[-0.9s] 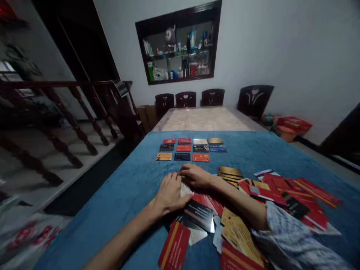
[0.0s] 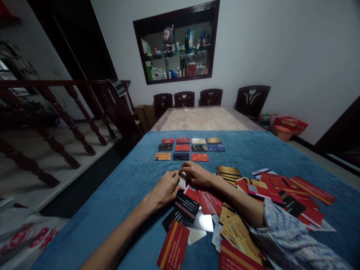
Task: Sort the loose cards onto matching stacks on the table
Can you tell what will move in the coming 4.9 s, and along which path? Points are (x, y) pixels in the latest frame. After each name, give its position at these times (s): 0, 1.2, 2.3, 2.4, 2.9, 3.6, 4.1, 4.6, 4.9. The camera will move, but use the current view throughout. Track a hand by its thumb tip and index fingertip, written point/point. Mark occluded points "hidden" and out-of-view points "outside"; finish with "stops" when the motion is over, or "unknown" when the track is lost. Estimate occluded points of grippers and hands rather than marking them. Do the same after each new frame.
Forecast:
black card with gold lettering: (182, 182) (178, 177) (175, 170) (175, 170) (175, 169) (179, 167) (191, 153) (199, 144) (200, 145)
left hand: (180, 187)/(181, 185) (173, 183)/(174, 185) (166, 174)/(174, 166) (166, 174)/(174, 165) (167, 175)/(173, 163) (171, 174)/(176, 161) (182, 160)/(186, 154) (192, 148)/(194, 144) (193, 149)/(195, 145)
right hand: (187, 176)/(179, 176) (185, 177)/(178, 175) (186, 171)/(177, 164) (186, 172)/(177, 164) (185, 172)/(178, 163) (186, 173)/(181, 160) (196, 160)/(195, 152) (206, 150)/(204, 144) (206, 150)/(204, 144)

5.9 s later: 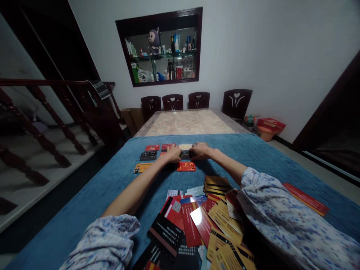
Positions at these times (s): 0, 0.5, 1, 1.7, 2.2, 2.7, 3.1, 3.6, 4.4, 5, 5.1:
pale lavender card: (174, 194) (174, 194) (174, 194) (174, 194) (174, 194) (167, 192) (170, 189) (170, 187) (166, 189) (164, 194) (164, 193)
left hand: (178, 159)/(181, 156) (178, 160)/(182, 156) (176, 172)/(177, 173) (171, 194)/(169, 193) (165, 183)/(166, 185) (163, 184)/(162, 187) (173, 191)/(169, 190) (173, 190)/(169, 186) (162, 196)/(164, 194) (159, 201)/(165, 201) (157, 199)/(163, 200)
right hand: (192, 160)/(192, 155) (192, 159)/(191, 153) (192, 163)/(189, 159) (178, 186)/(176, 187) (177, 186)/(172, 184) (178, 188)/(164, 183) (174, 189)/(168, 180) (173, 188)/(171, 180) (174, 189)/(170, 184) (173, 192)/(170, 191) (172, 190)/(170, 190)

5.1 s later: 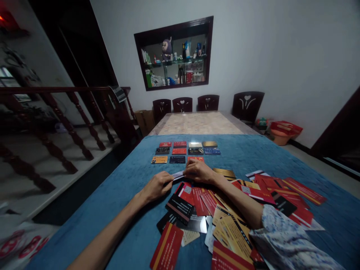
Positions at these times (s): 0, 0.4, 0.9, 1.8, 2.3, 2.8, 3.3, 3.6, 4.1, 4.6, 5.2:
pale lavender card: (178, 176) (176, 174) (175, 174) (175, 172) (180, 166) (205, 158) (214, 157) stops
left hand: (172, 182)/(176, 184) (167, 176)/(173, 174) (166, 176)/(173, 172) (168, 179)/(173, 166) (174, 173)/(177, 161) (198, 165)/(200, 154) (208, 163)/(208, 157) (208, 163)/(208, 158) (208, 163)/(210, 158) (208, 162)/(210, 162) (208, 166)/(212, 168)
right hand: (184, 177)/(182, 177) (183, 170)/(180, 172) (184, 171)/(179, 169) (185, 176)/(178, 166) (189, 170)/(183, 161) (213, 164)/(206, 154) (221, 162)/(215, 153) (220, 163)/(216, 154) (220, 163)/(216, 157) unknown

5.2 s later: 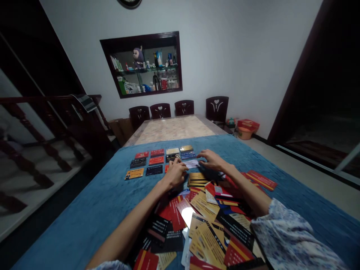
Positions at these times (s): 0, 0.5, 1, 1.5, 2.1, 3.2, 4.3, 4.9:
gold card with black stripe: (197, 176) (197, 176) (198, 176) (197, 176) (194, 172) (194, 170) (194, 162) (189, 150)
left hand: (185, 174)/(189, 174) (194, 181)/(197, 183) (193, 183)/(194, 183) (193, 182)/(193, 185) (188, 175)/(192, 178) (184, 172)/(189, 171) (186, 169)/(189, 158) (182, 157)/(185, 150)
right hand: (200, 162)/(196, 159) (207, 171)/(203, 171) (205, 180)/(202, 179) (203, 181)/(201, 181) (202, 173)/(199, 175) (205, 172)/(194, 165) (202, 165)/(196, 156) (196, 155)/(193, 148)

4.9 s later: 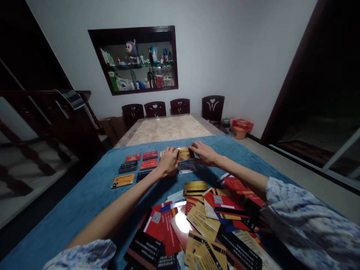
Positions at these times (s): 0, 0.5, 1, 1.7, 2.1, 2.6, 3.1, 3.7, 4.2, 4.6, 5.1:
gold card with black stripe: (186, 154) (182, 148) stops
red card with gold lettering: (226, 203) (226, 203) (226, 203) (226, 203) (226, 203) (226, 203) (226, 203) (226, 203) (229, 202) (229, 202) (225, 196)
left hand: (178, 161)/(180, 153) (177, 153)/(178, 149) (177, 154)/(178, 152) (177, 155)/(178, 152) (176, 153)/(177, 148) (177, 162)/(181, 156) (189, 182)/(195, 172) (217, 210)/(222, 203) (222, 215)/(223, 211) (222, 215)/(223, 214) (213, 200)/(217, 204)
right hand: (192, 159)/(189, 151) (189, 151)/(187, 148) (187, 153)/(186, 151) (189, 152)/(186, 152) (192, 152)/(186, 144) (198, 154)/(190, 150) (209, 170)/(201, 168) (236, 198)/(232, 198) (242, 216)/(235, 205) (242, 213)/(236, 208) (241, 197)/(234, 198)

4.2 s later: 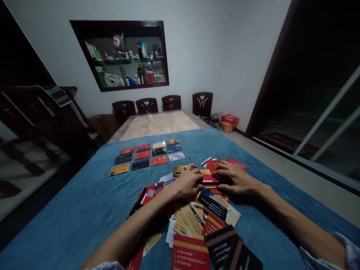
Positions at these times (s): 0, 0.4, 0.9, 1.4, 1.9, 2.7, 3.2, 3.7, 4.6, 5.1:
red card with gold lettering: (210, 179) (209, 178) (206, 174) (205, 172) (205, 172) (205, 171) (205, 171) (196, 168) (165, 160) (160, 160)
left hand: (203, 188)/(204, 185) (202, 187)/(204, 187) (196, 177)/(200, 180) (192, 176)/(202, 168) (194, 175)/(201, 168) (196, 178)/(199, 165) (196, 179)/(199, 170) (185, 177)/(188, 169) (156, 168)/(160, 162) (152, 167)/(156, 160)
right hand: (217, 186)/(213, 180) (216, 183)/(213, 181) (216, 172)/(212, 174) (215, 171)/(208, 168) (212, 177)/(206, 166) (212, 176)/(205, 163) (211, 177)/(206, 166) (201, 174)/(196, 163) (172, 165)/(172, 161) (167, 164)/(165, 159)

